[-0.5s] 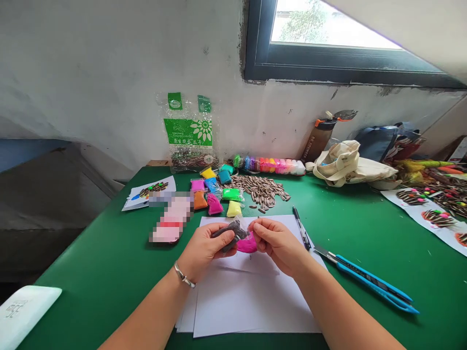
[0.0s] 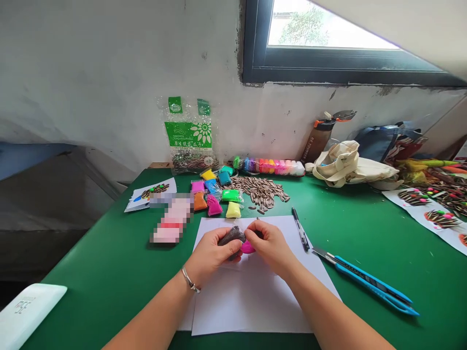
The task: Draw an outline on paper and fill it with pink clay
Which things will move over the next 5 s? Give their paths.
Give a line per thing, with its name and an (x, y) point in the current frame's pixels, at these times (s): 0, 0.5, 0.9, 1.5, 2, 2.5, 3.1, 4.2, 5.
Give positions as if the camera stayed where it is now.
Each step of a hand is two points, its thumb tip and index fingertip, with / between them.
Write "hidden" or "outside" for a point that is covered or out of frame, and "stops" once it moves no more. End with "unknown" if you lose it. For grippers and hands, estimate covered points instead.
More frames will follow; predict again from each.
bag of dark brown clay: (231, 238) (224, 203) (225, 212) stops
small piece of dark brown clay: (252, 232) (260, 222) (254, 224) (250, 228) (247, 231) (247, 228) (245, 233) stops
left hand: (246, 242)/(244, 241) (231, 203)/(227, 191) (249, 231)/(252, 224) (251, 238)/(258, 233) (247, 234)/(254, 227) (248, 231)/(253, 230) (245, 233)/(248, 241) (250, 229)/(247, 244) (249, 230)/(249, 241)
right hand: (245, 231)/(247, 239) (263, 222)/(260, 215) (256, 223)/(254, 217) (246, 228)/(250, 229) (249, 229)/(249, 228) (250, 227)/(248, 235) (251, 239)/(252, 251) (248, 234)/(242, 237) (250, 233)/(244, 239)

